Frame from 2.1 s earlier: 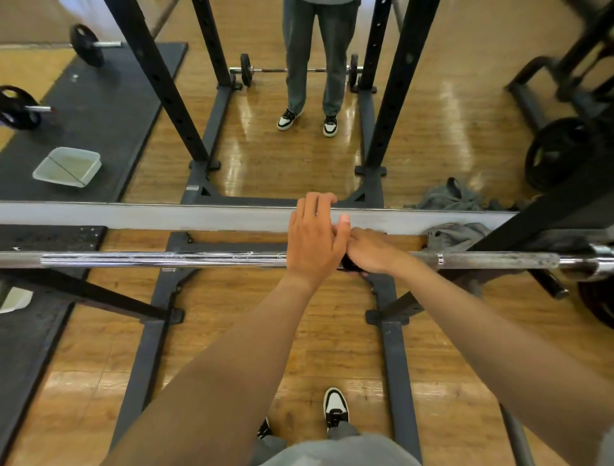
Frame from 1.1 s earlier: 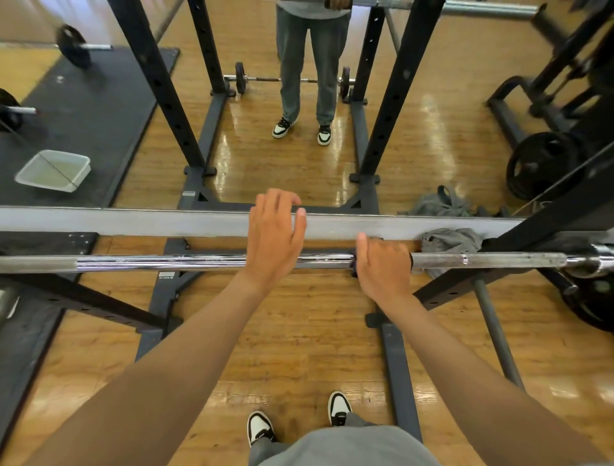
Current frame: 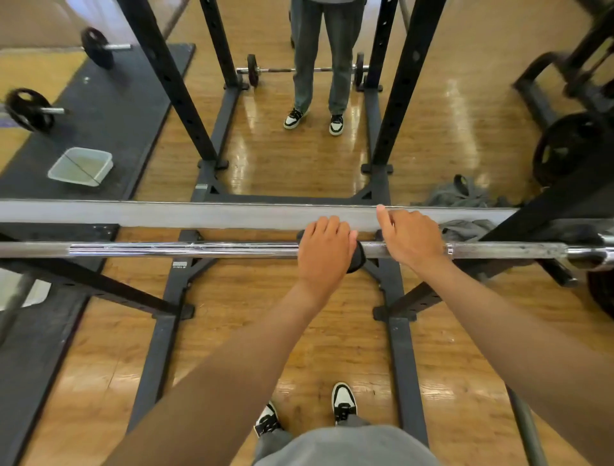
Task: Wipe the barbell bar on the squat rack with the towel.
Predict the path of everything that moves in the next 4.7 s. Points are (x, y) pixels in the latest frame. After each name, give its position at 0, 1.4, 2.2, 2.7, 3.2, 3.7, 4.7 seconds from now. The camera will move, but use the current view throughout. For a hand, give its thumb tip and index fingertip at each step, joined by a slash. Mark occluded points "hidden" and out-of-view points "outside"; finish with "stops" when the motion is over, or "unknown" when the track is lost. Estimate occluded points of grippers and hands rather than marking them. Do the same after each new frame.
small black and purple towel: (336, 253) (297, 249) (316, 252) (330, 253) (333, 251) (340, 253) (313, 247)
left hand: (347, 233)/(337, 245) (326, 274)/(304, 260) (355, 272)/(323, 267) (372, 270)/(350, 261) (373, 275)/(350, 262) (381, 280)/(356, 265) (367, 238)/(324, 256)
right hand: (385, 207)/(395, 237) (385, 204)/(396, 232) (376, 202)/(386, 236) (375, 201)/(385, 237) (384, 197)/(388, 232) (387, 200)/(389, 231) (410, 203)/(414, 233)

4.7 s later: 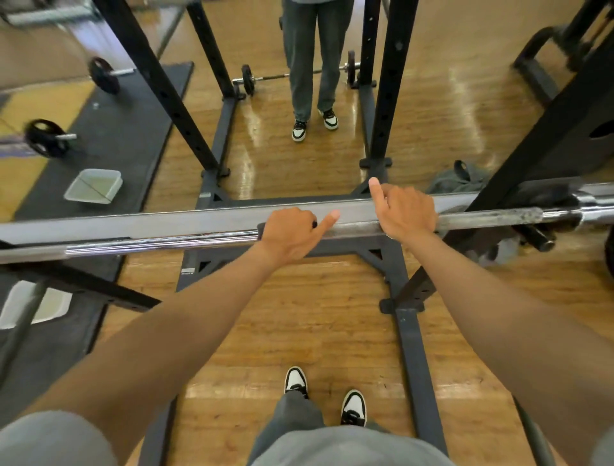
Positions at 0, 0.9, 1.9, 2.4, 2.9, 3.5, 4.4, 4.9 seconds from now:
small black and purple towel: (286, 231) (277, 233) (289, 234) (301, 237) (306, 240) (279, 240) (292, 235) (281, 234)
left hand: (336, 217)/(299, 239) (317, 216)/(307, 219) (301, 229)/(283, 227) (312, 226)/(300, 225) (315, 227)/(302, 230) (289, 210)/(285, 215) (309, 250)/(302, 248) (303, 251)/(292, 247)
right hand: (376, 180)/(386, 211) (390, 185)/(393, 210) (387, 187)/(391, 209) (387, 188)/(392, 211) (323, 187)/(337, 216) (333, 182)/(339, 211) (327, 184)/(340, 211) (335, 187)/(341, 210)

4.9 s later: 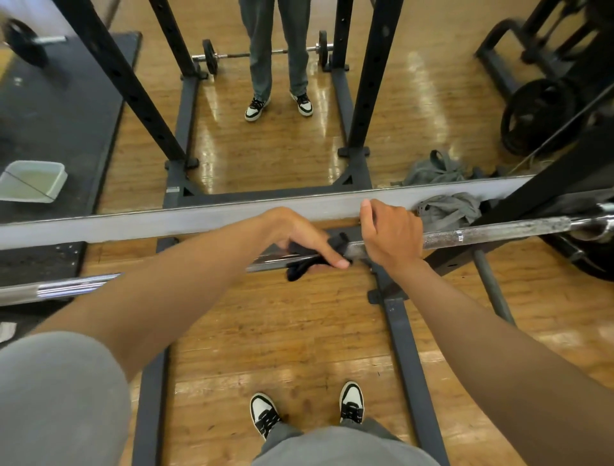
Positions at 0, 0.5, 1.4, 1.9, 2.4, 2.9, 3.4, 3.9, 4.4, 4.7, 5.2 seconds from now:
small black and purple towel: (315, 256) (301, 262) (348, 252) (338, 255) (319, 258) (279, 259) (296, 260) (302, 258) (286, 268) (263, 264) (250, 265)
left hand: (344, 275)/(326, 268) (334, 282)/(313, 269) (346, 245)/(336, 226) (348, 233)/(319, 249) (324, 232)/(301, 266) (266, 249)/(261, 242) (290, 237)/(278, 268) (301, 237)/(302, 219) (321, 290)/(302, 274) (293, 284)/(273, 276) (277, 288)/(257, 278)
right hand: (371, 200)/(376, 225) (369, 201)/(372, 226) (375, 205)/(377, 220) (376, 200)/(373, 222) (375, 208)/(376, 229) (343, 197)/(336, 216) (337, 202)/(340, 226) (325, 195)/(320, 218) (328, 201)/(323, 220) (323, 199)/(322, 220) (322, 204)/(322, 220)

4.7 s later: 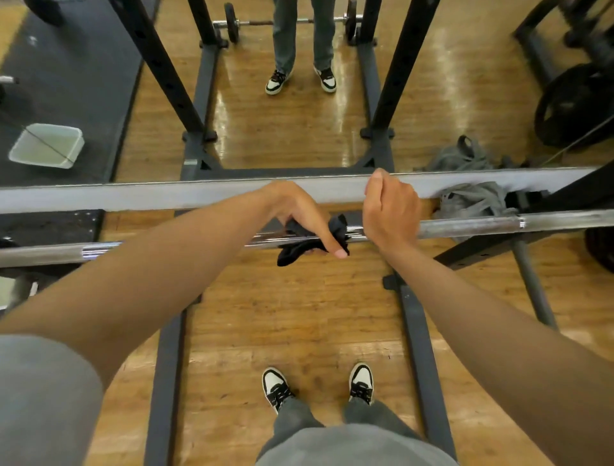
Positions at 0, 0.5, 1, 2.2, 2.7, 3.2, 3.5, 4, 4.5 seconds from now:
small black and purple towel: (313, 240) (300, 240) (284, 245) (281, 235) (214, 240) (181, 241) (257, 241) (236, 242) (194, 248)
left hand: (344, 262)/(322, 253) (327, 265)/(307, 254) (308, 264)/(295, 254) (319, 232)/(276, 242) (241, 222)/(207, 251) (197, 219)/(179, 252) (283, 230)/(247, 256) (257, 229)/(231, 262) (207, 224)/(188, 266)
right hand: (382, 175)/(375, 198) (380, 180)/(375, 198) (376, 182)/(372, 197) (361, 174)/(363, 201) (276, 176)/(292, 211) (287, 173)/(296, 207) (289, 173)/(301, 199) (287, 173)/(299, 209) (287, 171)/(300, 205)

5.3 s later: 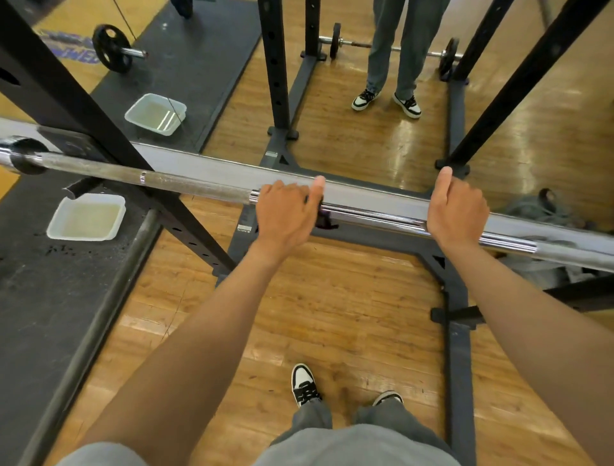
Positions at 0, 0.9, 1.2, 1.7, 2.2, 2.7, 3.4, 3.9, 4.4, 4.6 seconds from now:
small black and purple towel: (312, 213) (458, 238) (410, 228) (409, 230) (391, 226) (282, 205) (263, 209) (300, 212) (285, 200) (307, 207)
left hand: (322, 183)/(304, 216) (461, 218)/(436, 246) (400, 205)/(386, 231) (399, 210)/(388, 232) (386, 207)/(377, 229) (277, 186)/(269, 207) (313, 204)/(285, 210) (325, 237)/(312, 225) (317, 224)/(295, 218) (337, 220)/(313, 218)
right hand: (450, 168)/(438, 201) (520, 178)/(480, 206) (532, 182)/(489, 205) (525, 191)/(502, 207) (506, 188)/(500, 201) (367, 163)/(375, 164) (370, 160)/(378, 167) (367, 160)/(376, 174) (369, 160)/(375, 178) (372, 160)/(377, 179)

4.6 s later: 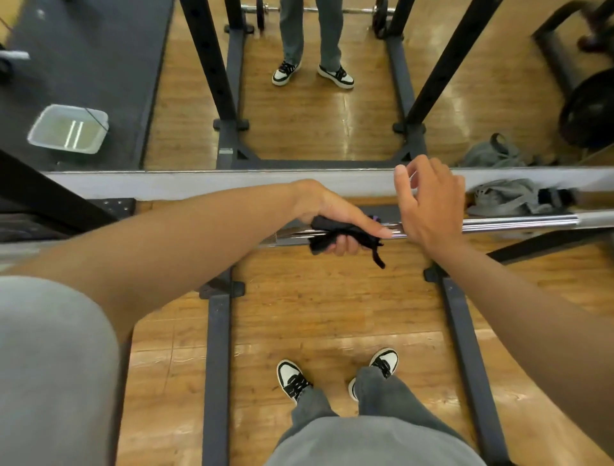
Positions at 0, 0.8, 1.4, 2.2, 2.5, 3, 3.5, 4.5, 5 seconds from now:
small black and purple towel: (343, 235) (289, 242) (321, 240) (454, 229) (389, 233) (480, 230) (553, 229) (384, 230) (293, 237)
left hand: (383, 243)/(356, 248) (344, 248)/(300, 260) (335, 213)/(310, 243) (450, 216)/(440, 244) (391, 216)/(364, 234) (486, 215)/(463, 221) (558, 215)/(536, 227) (378, 219)/(367, 220) (282, 227)/(275, 217)
right hand: (405, 166)/(408, 184) (407, 166)/(408, 189) (461, 156)/(446, 176) (497, 171)/(477, 188) (543, 172)/(526, 187) (570, 162)/(549, 168) (610, 173)/(588, 186) (572, 172)/(559, 193) (404, 174)/(400, 184)

